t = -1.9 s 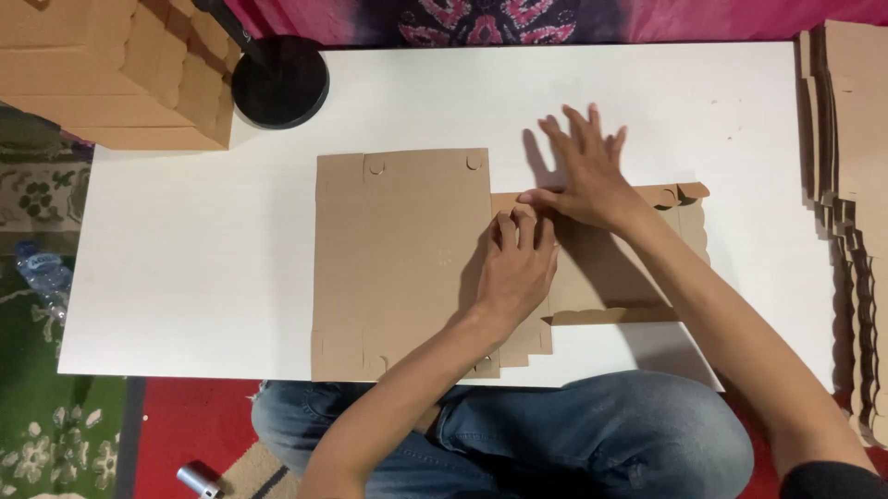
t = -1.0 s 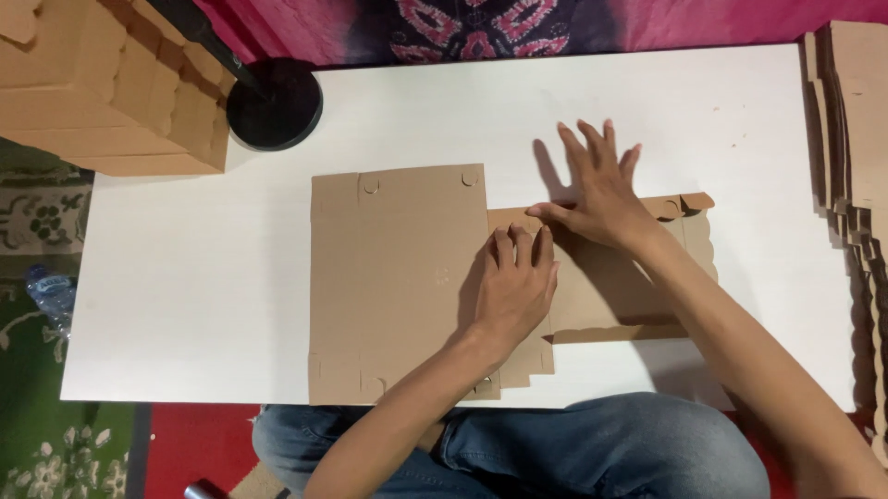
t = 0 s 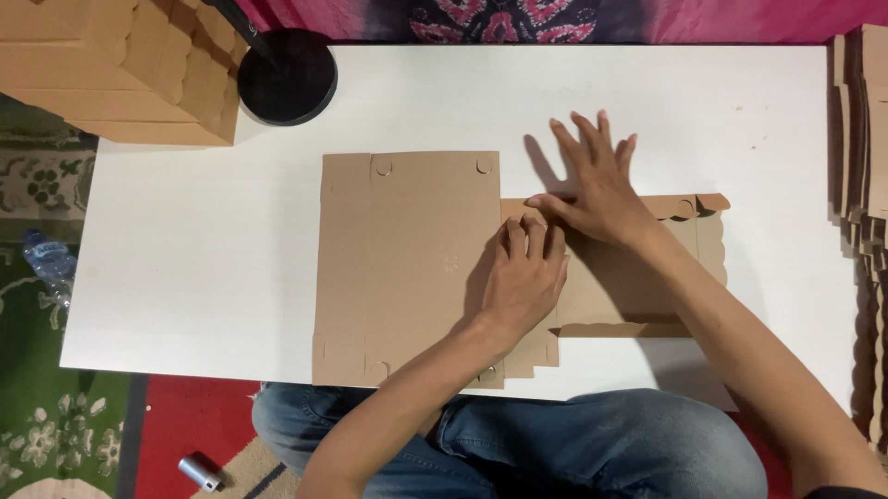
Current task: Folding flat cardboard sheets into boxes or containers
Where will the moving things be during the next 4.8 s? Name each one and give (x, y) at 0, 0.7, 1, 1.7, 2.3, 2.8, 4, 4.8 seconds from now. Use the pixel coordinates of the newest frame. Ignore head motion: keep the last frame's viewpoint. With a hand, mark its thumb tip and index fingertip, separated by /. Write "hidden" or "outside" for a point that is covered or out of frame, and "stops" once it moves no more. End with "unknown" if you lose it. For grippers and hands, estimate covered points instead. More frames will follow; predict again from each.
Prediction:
right hand: (532, 201)/(550, 122) (549, 203)/(579, 125) (496, 197)/(520, 118) (504, 199)/(523, 125) (507, 196)/(529, 118) (499, 201)/(522, 123) (510, 193)/(531, 120) (497, 197)/(515, 123)

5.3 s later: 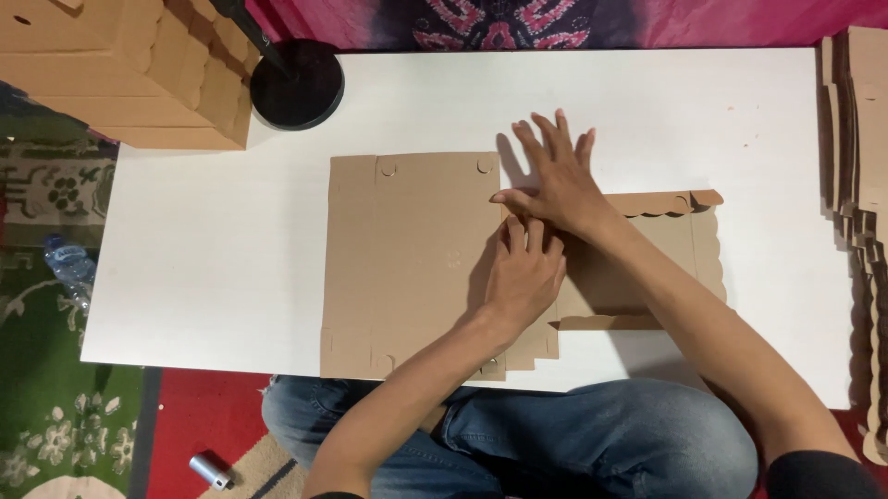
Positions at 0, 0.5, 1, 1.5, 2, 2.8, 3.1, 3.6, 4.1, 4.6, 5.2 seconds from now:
right hand: (495, 198)/(513, 126) (516, 203)/(540, 130) (521, 205)/(546, 129) (532, 199)/(558, 126) (532, 204)/(559, 129) (496, 201)/(520, 122) (544, 206)/(574, 127) (535, 200)/(559, 123) (509, 197)/(529, 124) stops

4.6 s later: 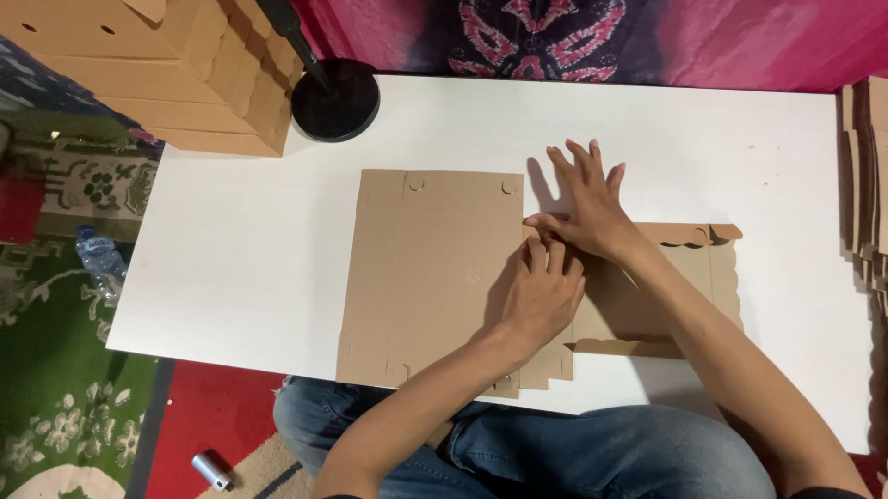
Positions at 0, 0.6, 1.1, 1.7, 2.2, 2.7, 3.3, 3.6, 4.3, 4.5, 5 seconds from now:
left hand: (582, 277)/(567, 259) (582, 278)/(569, 256) (579, 276)/(566, 252) (581, 278)/(567, 256) (581, 276)/(569, 249) (580, 275)/(568, 251) (580, 274)/(571, 247) (579, 277)/(561, 265) (582, 278)/(568, 253) (582, 281)/(574, 249) (560, 251)/(545, 218)
right hand: (527, 220)/(549, 150) (525, 220)/(549, 149) (541, 221)/(566, 151) (526, 220)/(551, 150) (554, 225)/(581, 155) (554, 223)/(582, 153) (555, 223)/(583, 154) (510, 218)/(533, 147) (539, 225)/(555, 161) (597, 240)/(593, 200) (586, 249)/(561, 216)

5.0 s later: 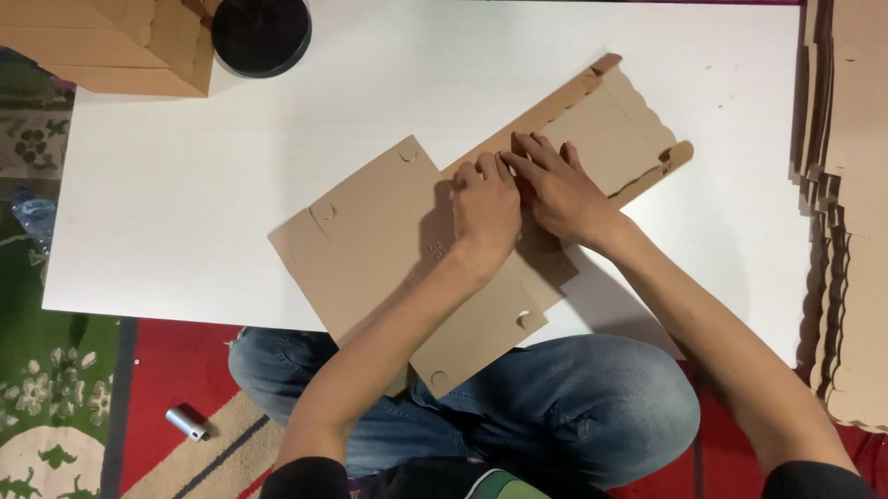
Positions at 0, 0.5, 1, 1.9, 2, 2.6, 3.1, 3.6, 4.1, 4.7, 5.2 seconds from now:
flat brown cardboard box blank: (476, 229) (492, 228) stops
left hand: (507, 195)/(490, 161) (465, 183)/(474, 160) (473, 154)/(462, 110) (462, 176)/(437, 106) (483, 151)/(454, 81) (459, 176)/(431, 104) (448, 179)/(424, 105) (469, 156)/(448, 82) (477, 143)/(451, 70) (475, 133)/(432, 65) (459, 161)/(429, 96)
right hand: (530, 191)/(505, 157) (477, 169)/(503, 145) (477, 176)/(504, 150) (476, 174)/(499, 146) (477, 175)/(498, 147) (476, 174)/(498, 147) (473, 175)/(496, 147) (476, 175)/(498, 146) (476, 173)/(499, 147) (472, 175)/(489, 146) (470, 175)/(489, 148)

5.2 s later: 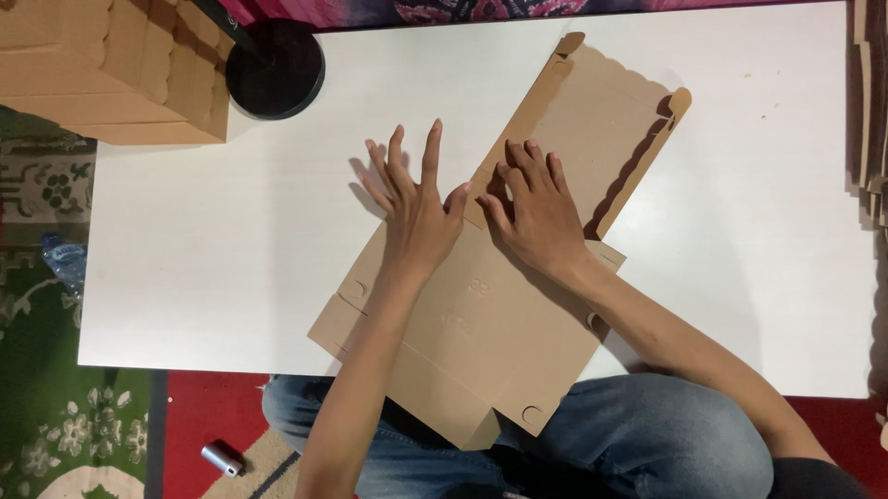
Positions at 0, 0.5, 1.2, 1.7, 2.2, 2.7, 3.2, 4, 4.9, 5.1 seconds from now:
left hand: (471, 184)/(436, 122) (461, 199)/(427, 140) (463, 194)/(429, 135) (464, 187)/(431, 129) (477, 167)/(448, 109) (478, 158)/(449, 101) (469, 174)/(444, 119) (479, 156)/(450, 101) (460, 196)/(429, 141) (475, 161)/(448, 107)
right hand: (482, 199)/(502, 168) (483, 196)/(501, 165) (482, 199)/(487, 170) stops

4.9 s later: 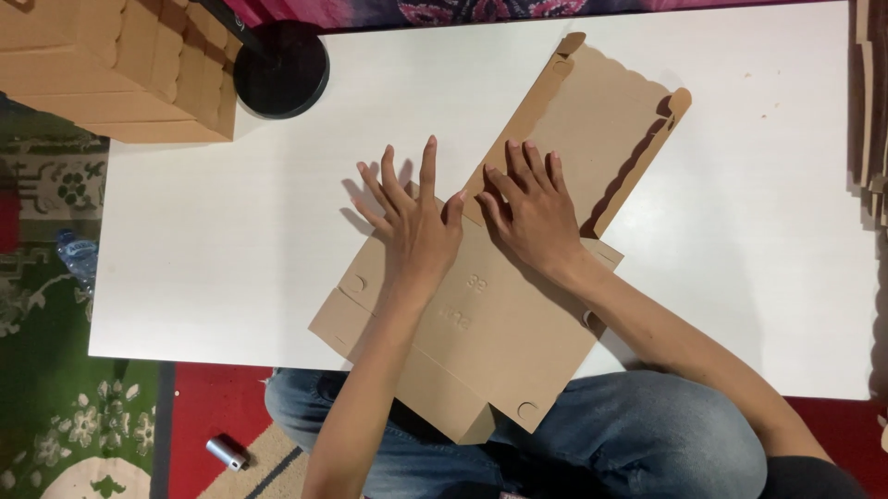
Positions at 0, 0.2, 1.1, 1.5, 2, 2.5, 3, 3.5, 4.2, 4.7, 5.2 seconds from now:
left hand: (463, 195)/(432, 139) (478, 159)/(451, 106) (470, 174)/(439, 121) (479, 161)/(448, 103) (472, 164)/(438, 111) (470, 177)/(436, 120) (462, 197)/(430, 145) (465, 176)/(431, 120) (456, 192)/(420, 135) (468, 177)/(436, 117) (479, 156)/(445, 98)

